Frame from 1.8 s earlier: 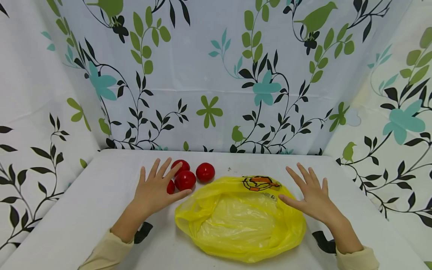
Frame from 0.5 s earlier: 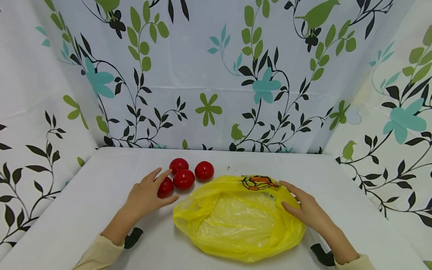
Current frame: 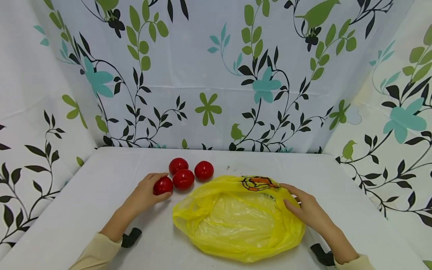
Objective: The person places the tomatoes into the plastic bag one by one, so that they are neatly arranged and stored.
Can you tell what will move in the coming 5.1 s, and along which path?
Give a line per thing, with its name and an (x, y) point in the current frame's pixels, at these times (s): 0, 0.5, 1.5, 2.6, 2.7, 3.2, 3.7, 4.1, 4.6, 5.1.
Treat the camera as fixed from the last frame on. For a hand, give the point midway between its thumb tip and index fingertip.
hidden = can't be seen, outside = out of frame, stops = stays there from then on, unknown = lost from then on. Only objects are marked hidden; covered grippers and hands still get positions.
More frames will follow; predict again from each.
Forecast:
red tomato: (163, 187) (162, 187) (161, 187) (167, 179) (169, 180) (182, 183) (191, 191) (198, 197) (202, 205) (207, 212)
left hand: (166, 184) (166, 184) (165, 184) (171, 178) (173, 178) (186, 183) (196, 192) (202, 198) (208, 206) (212, 213)

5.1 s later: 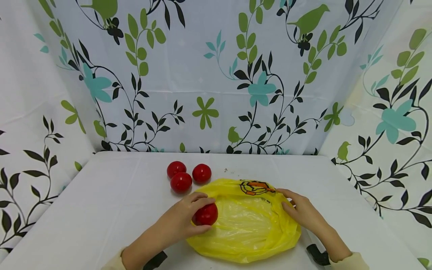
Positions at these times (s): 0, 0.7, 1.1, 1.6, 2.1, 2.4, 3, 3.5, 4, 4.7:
red tomato: (205, 214) (209, 222) (213, 230) stops
left hand: (210, 215) (215, 223) (218, 231) (219, 232) (218, 233) (219, 231) (217, 222) (206, 202) (189, 179) (183, 179)

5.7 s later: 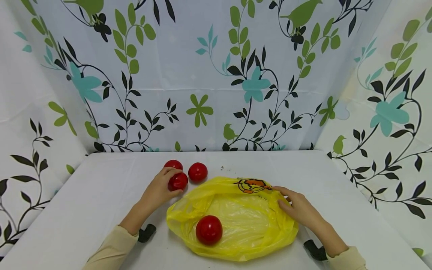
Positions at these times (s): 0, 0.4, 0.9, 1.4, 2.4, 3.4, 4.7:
red tomato: (178, 181) (177, 182) (177, 182) (177, 180) (187, 177) (204, 189) (206, 203)
left hand: (179, 181) (178, 181) (178, 181) (178, 180) (189, 178) (204, 192) (208, 204)

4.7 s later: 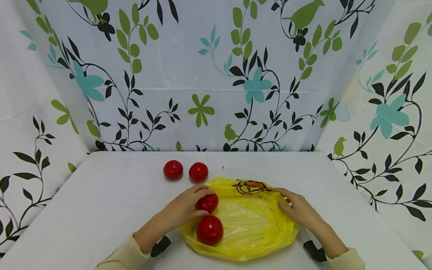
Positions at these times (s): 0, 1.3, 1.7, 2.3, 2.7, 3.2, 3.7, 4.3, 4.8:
left hand: (208, 203) (205, 197) (197, 185) (181, 172) (178, 171) (177, 168) (175, 169) stops

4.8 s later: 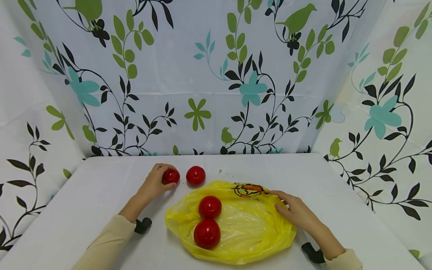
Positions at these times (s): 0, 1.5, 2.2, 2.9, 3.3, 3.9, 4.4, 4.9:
red tomato: (170, 177) (181, 176) (195, 179) (212, 192) (218, 203) (225, 218) (231, 223) (234, 228)
left hand: (172, 176) (184, 177) (198, 184) (214, 200) (219, 210) (227, 226) (233, 232) (236, 237)

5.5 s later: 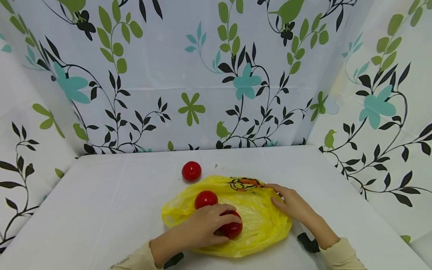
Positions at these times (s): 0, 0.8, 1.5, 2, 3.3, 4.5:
left hand: (232, 231) (225, 215) (206, 190) (197, 180) (192, 167) (190, 170)

